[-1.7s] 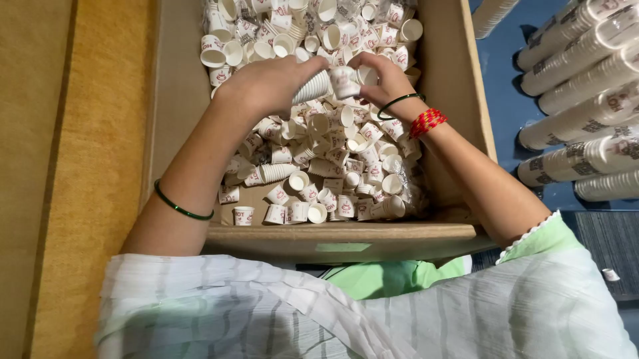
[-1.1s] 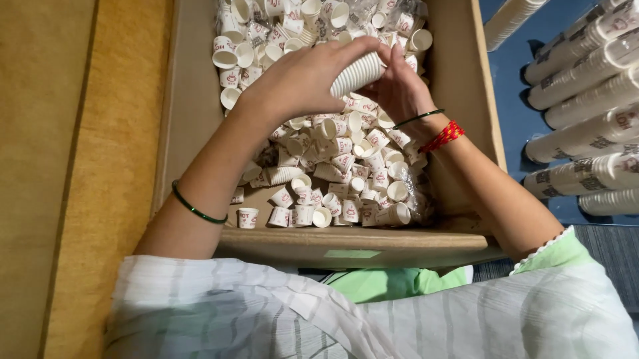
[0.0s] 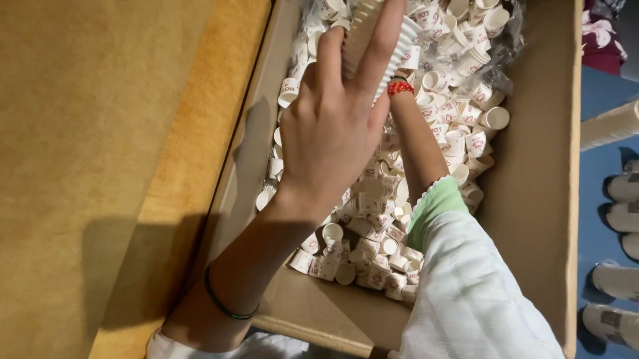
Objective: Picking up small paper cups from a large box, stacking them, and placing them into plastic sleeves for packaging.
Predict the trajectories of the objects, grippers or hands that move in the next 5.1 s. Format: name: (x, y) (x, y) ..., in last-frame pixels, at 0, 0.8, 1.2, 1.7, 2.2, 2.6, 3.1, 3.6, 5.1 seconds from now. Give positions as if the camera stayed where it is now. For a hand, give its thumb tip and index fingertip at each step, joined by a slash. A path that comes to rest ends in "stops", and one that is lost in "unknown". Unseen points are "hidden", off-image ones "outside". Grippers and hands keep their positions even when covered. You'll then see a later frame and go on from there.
stack of white paper cups: (379, 45) (404, 80) (405, 32) (422, 90) (449, 174) (461, 181) (445, 215) (465, 194) (481, 225)
left hand: (379, 87)/(386, 29) (410, 80)/(401, 48) (377, 81)/(416, 10) (425, 95)/(423, 55) (419, 186)/(487, 155) (416, 188)/(515, 181) (412, 232)/(496, 232) (427, 220)/(505, 159) (442, 242)/(532, 203)
right hand: (339, 120)/(349, 108) (385, 187)/(370, 188) (401, 107)/(403, 96) (386, 203)/(377, 171) (398, 252)/(390, 228) (509, 199)/(484, 176) (467, 215)/(463, 206) (523, 192)/(503, 164) (512, 222)/(531, 205)

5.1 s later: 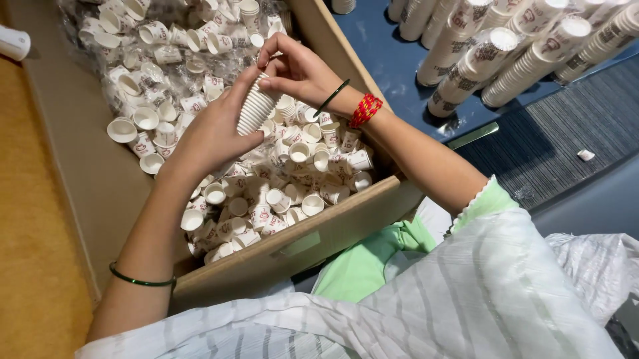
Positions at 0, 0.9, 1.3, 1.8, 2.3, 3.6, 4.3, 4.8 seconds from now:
stack of white paper cups: (257, 105) (225, 123) (241, 131) (248, 120) (239, 123) (353, 177) (456, 105) (458, 94)
left hand: (259, 138)/(254, 63) (224, 149)/(230, 94) (259, 158)/(259, 85) (276, 136)/(233, 62) (251, 106)/(231, 64) (338, 117)/(348, 113) (269, 87)/(254, 75) (249, 174)/(258, 152)
right hand: (263, 84)/(262, 63) (267, 91)/(268, 75) (247, 81)/(239, 106) (246, 85)/(229, 51) (528, 138)/(564, 145) (346, 205)/(340, 160) (424, 127)/(454, 100) (428, 235)/(434, 223)

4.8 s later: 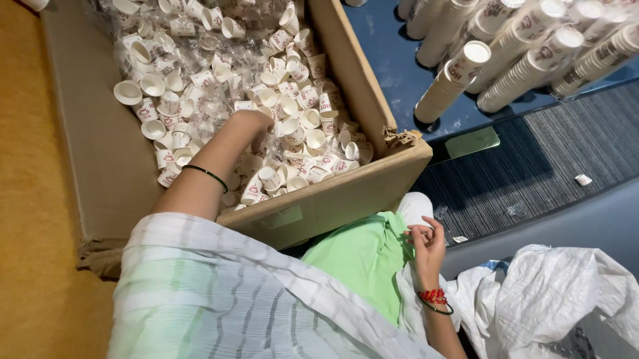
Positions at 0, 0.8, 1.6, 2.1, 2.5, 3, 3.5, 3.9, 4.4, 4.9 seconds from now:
clear printed plastic sleeve: hidden (277, 125) (397, 198) (386, 193) (385, 160) (366, 188) (382, 179) (404, 148) (380, 146) (401, 166)
left hand: (252, 151)/(263, 131) (267, 135)/(277, 110) (406, 162)/(383, 145) (396, 167)/(371, 144) (389, 126)/(384, 110) (408, 167)/(410, 128) (395, 159)/(414, 127) (401, 125)/(399, 122) (357, 73)/(365, 95) (389, 169)/(401, 173)
right hand: (418, 228)/(426, 218) (408, 234)/(412, 225) (429, 152)/(449, 135) (405, 152)/(411, 148) (486, 160)/(483, 163) (412, 163)/(419, 148) (413, 169)/(423, 152) (388, 179)/(411, 147) (401, 182)/(398, 174) (428, 181)/(452, 187)

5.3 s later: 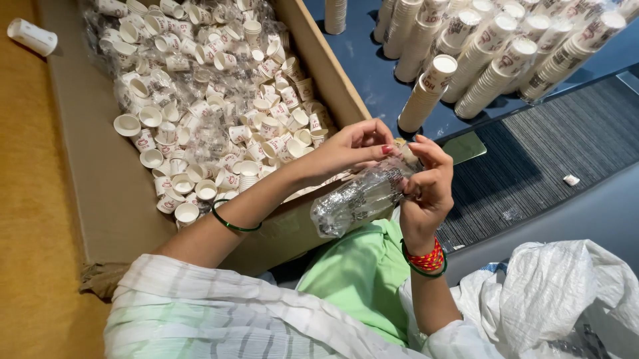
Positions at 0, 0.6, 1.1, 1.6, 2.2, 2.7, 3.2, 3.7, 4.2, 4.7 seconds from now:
stack of white paper cups: (426, 94) (426, 94) (426, 94) (422, 90) (433, 132) (441, 206) (434, 206) (497, 228) (469, 231) (466, 221)
clear printed plastic sleeve: (359, 197) (386, 180) (486, 90) (419, 92) (431, 135) (441, 206) (435, 205) (497, 225) (469, 232) (467, 222)
left hand: (387, 149)/(391, 148) (383, 144)/(397, 114) (427, 53)/(425, 63) (401, 96)/(401, 93) (439, 88)/(431, 81) (443, 132)/(438, 131) (456, 142)/(449, 143) (478, 140)/(473, 138) (489, 179)/(477, 178) (486, 166)/(493, 169)
right hand: (397, 176)/(410, 185) (414, 159)/(410, 142) (456, 80)/(457, 71) (430, 103)/(434, 108) (471, 109)/(464, 107) (469, 155)/(448, 144) (477, 167)/(464, 166) (510, 182)/(503, 179) (500, 181)/(499, 179) (522, 183)/(511, 185)

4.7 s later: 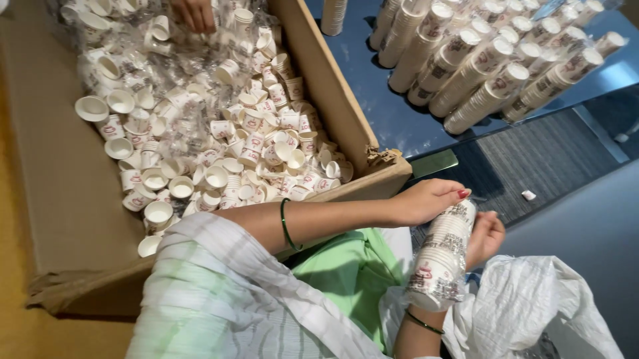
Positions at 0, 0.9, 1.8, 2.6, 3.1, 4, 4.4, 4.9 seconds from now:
stack of white paper cups: (443, 253) (485, 219) (434, 103) (413, 94) stops
clear printed plastic sleeve: (443, 253) (484, 219) (434, 103) (413, 94) stops
small white paper cup: hidden hidden hidden hidden hidden hidden (212, 135) (186, 98)
left hand: (463, 197)/(468, 200) (443, 235)/(478, 214) (452, 256)/(481, 208) (201, 74)/(192, 20) (161, 136)/(164, 118) (103, 71)/(172, 152) (137, 78)/(189, 124) (158, 79)/(177, 93)
right hand: (494, 216)/(483, 217) (467, 222)/(463, 203) (414, 131)/(435, 120) (392, 158)/(393, 151) (198, 188)/(188, 175) (244, 215)/(213, 226) (229, 150)/(222, 132) (185, 124)/(173, 96)

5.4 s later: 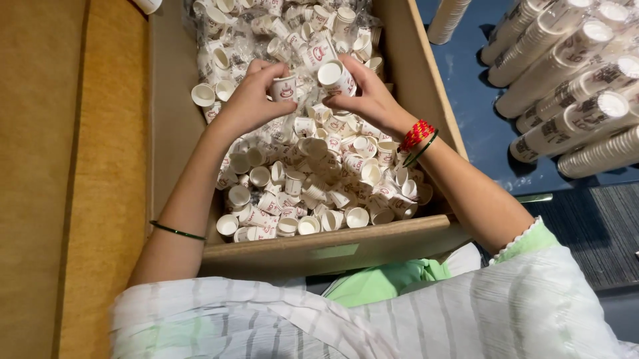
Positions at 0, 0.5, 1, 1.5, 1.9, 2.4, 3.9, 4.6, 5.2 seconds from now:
stack of white paper cups: (284, 89) (296, 135) (299, 120) (287, 132) (256, 145) (258, 146) (267, 157) (268, 151) (303, 126)
small white paper cup: (335, 79) (325, 146) hidden hidden hidden hidden hidden hidden hidden
left hand: (293, 108)/(287, 84) (298, 152)/(312, 121) (311, 135)/(305, 100) (291, 153)/(300, 121) (245, 159)/(254, 136) (248, 159)/(260, 135) (244, 179)/(271, 141) (244, 174)/(272, 134) (278, 157)/(301, 106)
right hand: (331, 100)/(325, 67) (335, 159)/(310, 144) (320, 134)/(307, 105) (333, 102)/(323, 80) (338, 178)/(328, 161) (321, 173)/(313, 160) (322, 190)/(303, 158) (336, 177)/(325, 162) (317, 121)/(311, 115)

